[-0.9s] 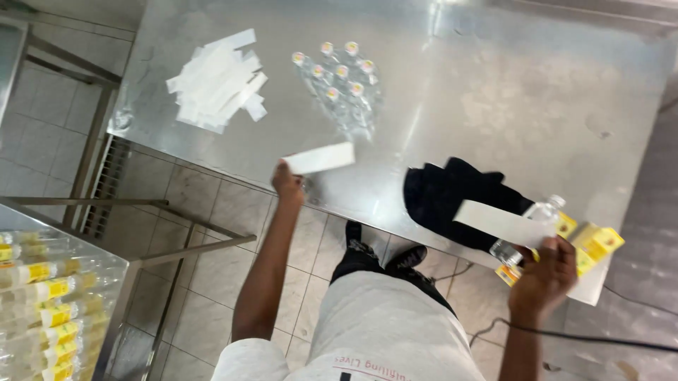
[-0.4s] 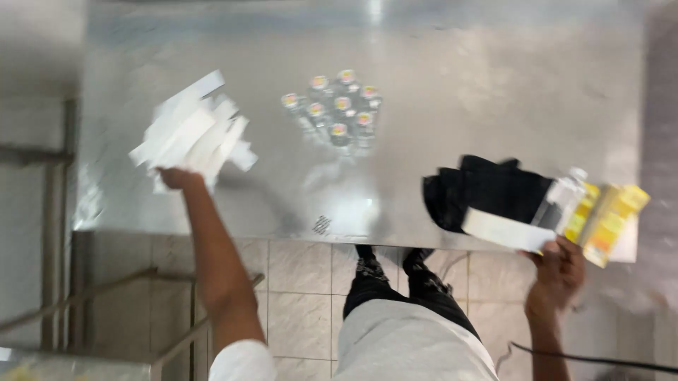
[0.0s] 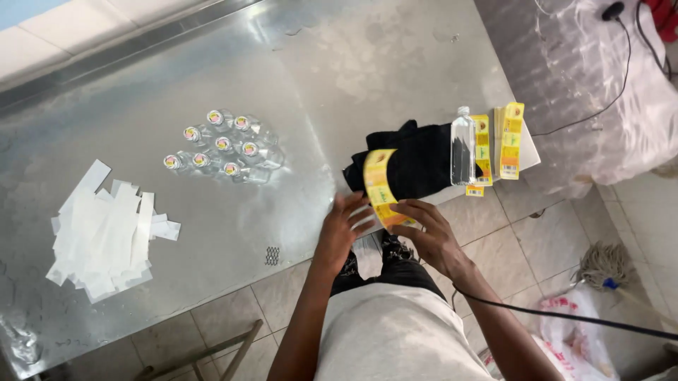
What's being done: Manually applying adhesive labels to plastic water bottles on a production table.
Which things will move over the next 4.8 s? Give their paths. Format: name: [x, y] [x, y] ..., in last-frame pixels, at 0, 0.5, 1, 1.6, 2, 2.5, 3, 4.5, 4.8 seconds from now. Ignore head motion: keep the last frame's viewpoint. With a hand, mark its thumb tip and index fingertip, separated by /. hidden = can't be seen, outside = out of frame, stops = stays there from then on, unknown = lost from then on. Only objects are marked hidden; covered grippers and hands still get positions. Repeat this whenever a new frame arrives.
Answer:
yellow adhesive label: [380, 193] [428, 180] [466, 167] [457, 168] [450, 171] [460, 168] [452, 170] outside outside
clear plastic water bottle: [463, 148] [463, 148] [463, 148] [463, 148] [463, 148] [458, 140] [412, 172] outside outside
left hand: [341, 202]/[357, 198] [419, 178]/[409, 176] [453, 168]/[441, 170] [446, 167]/[432, 170] [441, 168]/[428, 173] [448, 174]/[427, 169] [408, 159]/[375, 158] outside outside
right hand: [402, 229]/[390, 228] [476, 204]/[468, 192] [486, 163]/[482, 168] [474, 162]/[473, 164] [466, 166]/[469, 167] [470, 176]/[482, 161] [462, 193]/[483, 146] outside outside

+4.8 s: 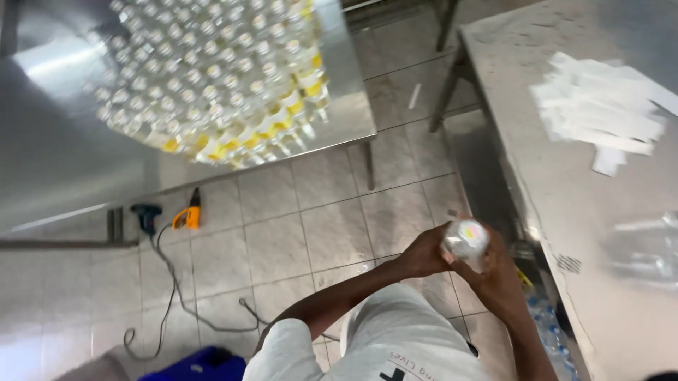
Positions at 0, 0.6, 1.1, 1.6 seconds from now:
yellow adhesive label: [449, 206] [310, 131] hidden hidden
clear plastic water bottle: [466, 241] [304, 121] hidden hidden
left hand: [470, 263]/[469, 232] [328, 132]/[297, 125] [294, 122]/[305, 119] [511, 198]/[522, 192]
right hand: [451, 259]/[473, 220] [511, 281]/[522, 262] [539, 328]/[554, 316] outside

